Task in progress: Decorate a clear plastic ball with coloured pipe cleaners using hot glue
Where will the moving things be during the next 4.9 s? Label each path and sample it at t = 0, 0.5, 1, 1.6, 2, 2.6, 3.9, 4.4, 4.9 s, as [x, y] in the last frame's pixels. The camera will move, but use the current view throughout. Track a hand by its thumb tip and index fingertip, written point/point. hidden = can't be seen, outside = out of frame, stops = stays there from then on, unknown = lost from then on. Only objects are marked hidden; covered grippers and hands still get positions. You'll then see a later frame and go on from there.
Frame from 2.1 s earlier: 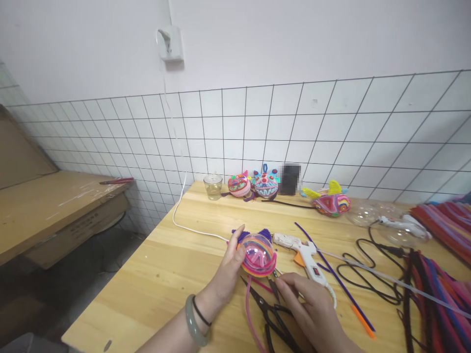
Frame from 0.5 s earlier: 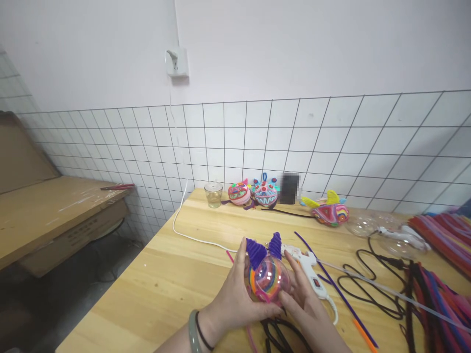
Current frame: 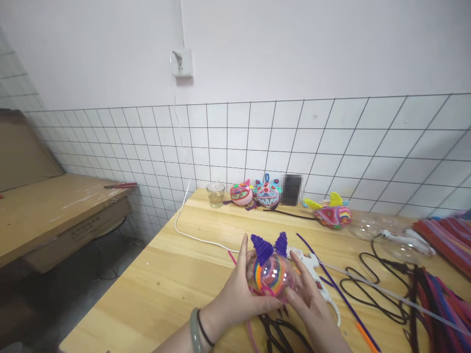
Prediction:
clear plastic ball with purple pipe-cleaner ears: [271, 274] [272, 274] [267, 269] [269, 269] [267, 270] [265, 271] [236, 241] [230, 238] [226, 236]
left hand: [284, 309]/[243, 233] [288, 313]/[271, 247] [272, 281]/[268, 253] [261, 262]/[270, 254] [269, 275]/[269, 258] [276, 284]/[269, 258] [235, 239]/[234, 232] [231, 236]/[229, 230] [227, 232]/[225, 232]
right hand: [288, 282]/[292, 251] [286, 276]/[289, 252] [290, 272]/[284, 254] [285, 272]/[281, 257] [283, 274]/[281, 257] [281, 276]/[280, 256] [352, 261]/[347, 277] [367, 260]/[366, 276] [359, 262]/[362, 290]

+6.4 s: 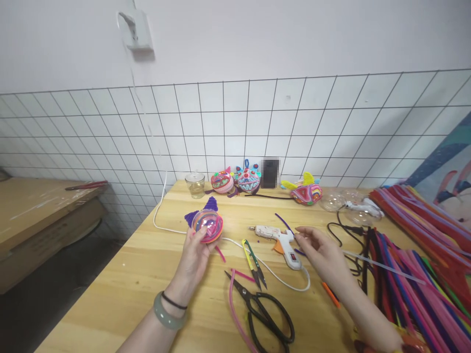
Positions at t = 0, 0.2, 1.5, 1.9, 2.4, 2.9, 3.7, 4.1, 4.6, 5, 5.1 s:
clear plastic ball with purple pipe-cleaner ears: [208, 225] [208, 226] [198, 224] [228, 239] [240, 252] [242, 255] [237, 252] [244, 260] [241, 262] stops
short pink pipe cleaner piece: [220, 254] [220, 254] [214, 246] [245, 242] [246, 244] [245, 252] [252, 252] [247, 248] [245, 254] stops
left hand: [207, 225]/[205, 220] [210, 226]/[207, 221] [205, 225]/[196, 218] [236, 247]/[229, 227] [233, 242]/[243, 237] [239, 249]/[245, 240] [238, 252]/[239, 239] [241, 259]/[246, 246] [247, 269]/[248, 247] stops
right hand: [296, 236]/[293, 233] [272, 253]/[268, 255] [229, 250]/[225, 255] [263, 250]/[248, 244] [268, 248]/[251, 247] [266, 252]/[251, 256] [266, 251]/[254, 249] [264, 254]/[251, 251] [262, 259]/[249, 256] stops

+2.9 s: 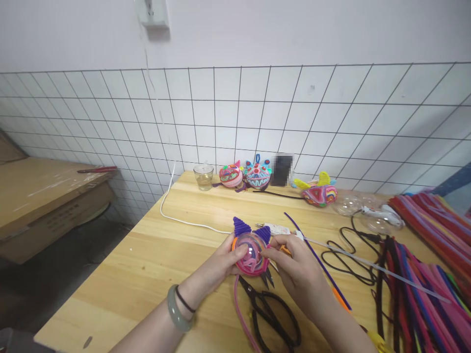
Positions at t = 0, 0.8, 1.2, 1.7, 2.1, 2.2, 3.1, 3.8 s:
clear plastic ball with purple pipe-cleaner ears: [251, 252] [246, 249] [253, 258] [250, 260] [250, 260] [250, 260] [250, 262] [252, 264]
left hand: [248, 246]/[254, 237] [248, 249]/[248, 236] [251, 257]/[255, 243] [257, 268]/[257, 244] [257, 267]/[257, 244] [257, 267]/[257, 245] [256, 266]/[257, 246] [251, 257]/[258, 247]
right hand: [278, 252]/[261, 254] [277, 251]/[264, 247] [275, 254]/[262, 250] [272, 258]/[259, 255] stops

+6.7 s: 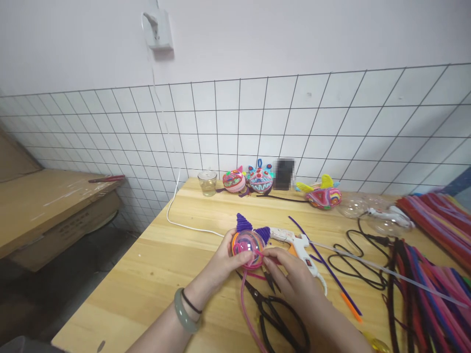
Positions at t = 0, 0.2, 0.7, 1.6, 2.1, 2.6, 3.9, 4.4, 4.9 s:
left hand: [252, 251]/[248, 233] [248, 243]/[245, 233] [248, 247]/[239, 226] [238, 234]/[226, 219] [252, 255]/[258, 257] [251, 254]/[258, 255] [247, 257]/[261, 243] [231, 231]/[216, 218] [247, 245]/[233, 219]

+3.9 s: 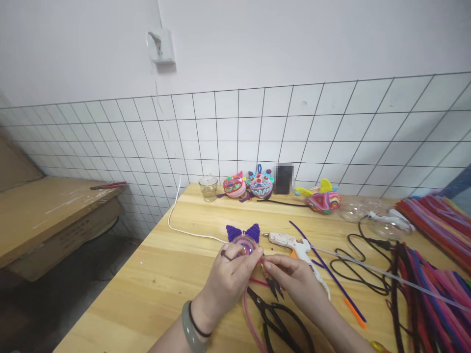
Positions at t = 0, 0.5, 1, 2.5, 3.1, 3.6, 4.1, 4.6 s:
clear plastic ball with purple pipe-cleaner ears: [245, 247] [246, 252] [247, 254] [252, 266] [252, 268] [257, 272] [244, 251] [241, 250]
short pink pipe cleaner piece: [261, 259] [260, 259] [259, 262] [259, 268] stops
left hand: [249, 263]/[262, 248] [232, 236]/[217, 223] [249, 251]/[234, 224] [254, 273]/[257, 245] [257, 271]/[257, 246] [260, 280]/[262, 250] [249, 254]/[242, 230] [238, 243]/[228, 223]
right hand: [263, 262]/[258, 269] [268, 260]/[261, 262] [265, 264]/[256, 266] [268, 270]/[264, 281] [268, 268]/[261, 276] [269, 272]/[258, 270] [272, 266]/[262, 266] [271, 268]/[261, 268]

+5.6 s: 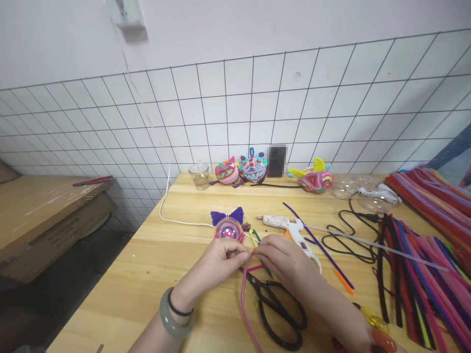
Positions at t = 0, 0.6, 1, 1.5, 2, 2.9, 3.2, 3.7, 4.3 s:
left hand: [254, 255]/[250, 268] [256, 255]/[248, 267] [255, 255]/[253, 264] [255, 256]/[253, 260] [254, 255]/[257, 258] [258, 256]/[254, 261] [256, 253]/[252, 257] [216, 214]/[215, 226] [236, 242]/[219, 214]
right hand: [261, 253]/[253, 256] [260, 255]/[254, 259] [260, 252]/[257, 257] [260, 252]/[257, 257] [260, 252]/[257, 257] [261, 255]/[251, 254] [262, 253]/[251, 252] [256, 253]/[252, 260] [290, 229]/[285, 231]

